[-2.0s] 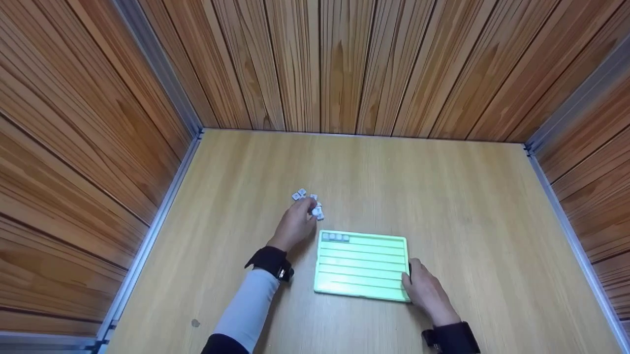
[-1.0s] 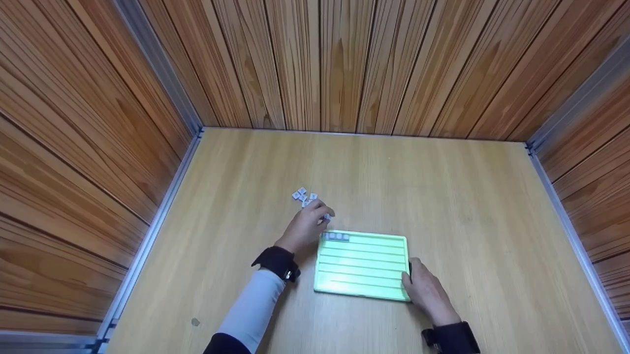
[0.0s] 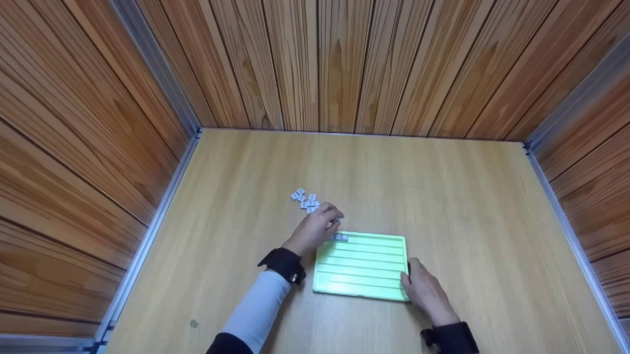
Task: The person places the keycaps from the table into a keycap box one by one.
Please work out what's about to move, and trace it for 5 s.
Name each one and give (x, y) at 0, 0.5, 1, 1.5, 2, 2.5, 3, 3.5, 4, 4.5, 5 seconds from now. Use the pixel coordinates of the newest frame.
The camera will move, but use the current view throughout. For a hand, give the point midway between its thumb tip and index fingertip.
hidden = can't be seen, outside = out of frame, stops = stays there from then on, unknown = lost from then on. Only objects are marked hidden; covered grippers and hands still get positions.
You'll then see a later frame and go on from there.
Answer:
small white keycap: (337, 220) (345, 228) (354, 236) stops
left hand: (346, 221) (356, 231) (360, 237) (360, 239) (359, 240) (358, 237) (346, 225) (328, 210) (306, 201) stops

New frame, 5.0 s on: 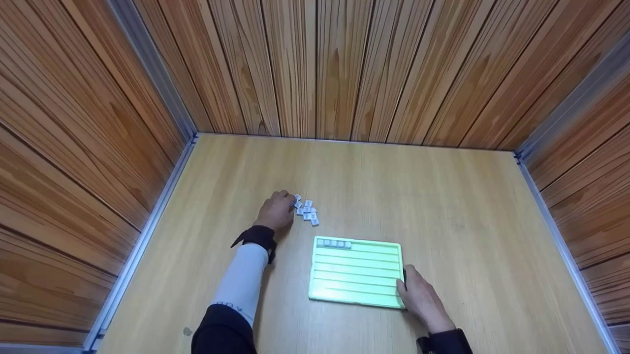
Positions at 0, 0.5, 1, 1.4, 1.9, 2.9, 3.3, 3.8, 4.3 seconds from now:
small white keycap: (293, 204) (294, 205) (295, 206) (295, 207) (306, 212) (336, 232) (345, 236) (350, 240) (357, 242)
left hand: (299, 207) (296, 207) (299, 209) (302, 213) (318, 213) (345, 235) (352, 240) (359, 245) (363, 243)

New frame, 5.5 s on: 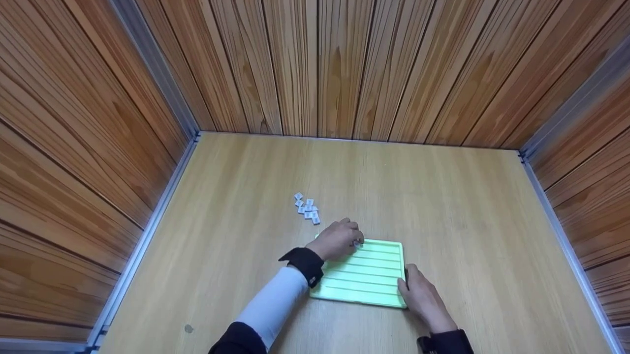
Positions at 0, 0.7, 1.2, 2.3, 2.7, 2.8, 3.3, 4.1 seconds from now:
small white keycap: (298, 196) (298, 196) (298, 196) hidden hidden hidden hidden (308, 204)
left hand: (363, 248) (347, 230) (330, 212) (312, 199) (310, 200) (309, 200) (307, 199) (320, 204)

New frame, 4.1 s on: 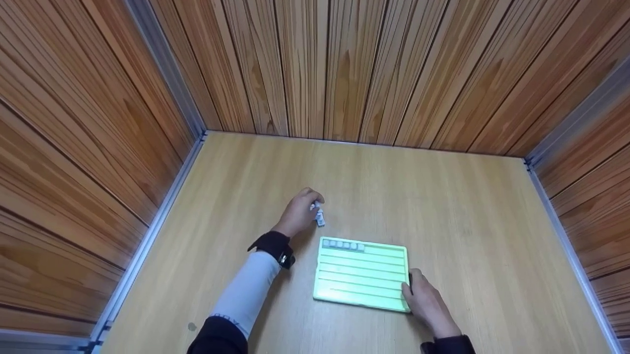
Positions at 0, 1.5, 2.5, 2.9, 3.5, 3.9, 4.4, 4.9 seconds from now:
small white keycap: (314, 206) (357, 232) (370, 249) stops
left hand: (325, 206) (366, 234) (377, 250) (375, 250) (375, 251) (374, 252) (373, 244) (349, 220)

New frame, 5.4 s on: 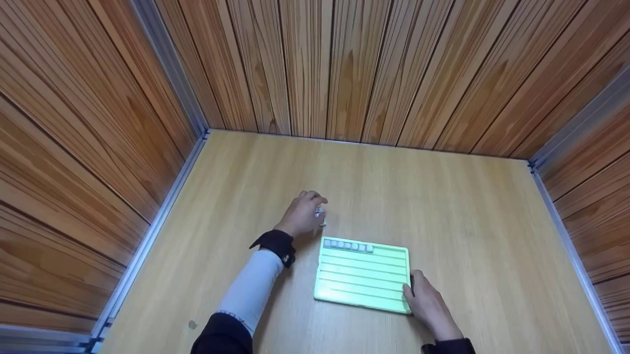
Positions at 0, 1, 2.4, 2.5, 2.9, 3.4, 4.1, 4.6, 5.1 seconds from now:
small white keycap: hidden hidden hidden hidden (311, 199) (314, 203) (325, 208) (332, 212) (335, 214)
left hand: (331, 209) (313, 205) (314, 207) (313, 206) (314, 201) (317, 205) (332, 211) (340, 214) (342, 216)

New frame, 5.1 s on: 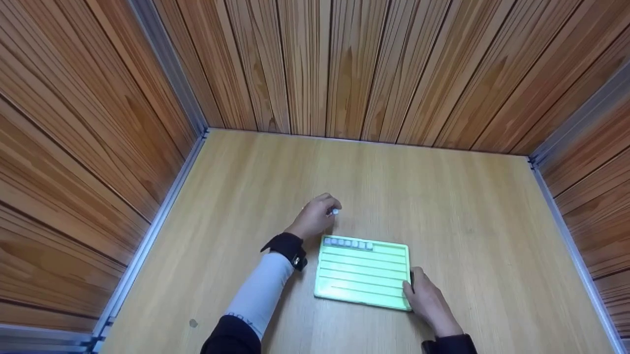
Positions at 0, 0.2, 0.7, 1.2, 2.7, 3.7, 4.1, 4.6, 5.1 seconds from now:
small white keycap: (335, 211) (337, 212) (344, 218) (366, 231) (379, 248) stops
left hand: (342, 214) (345, 215) (354, 222) (374, 234) (383, 250) (383, 250) (380, 245) (374, 235) (353, 223)

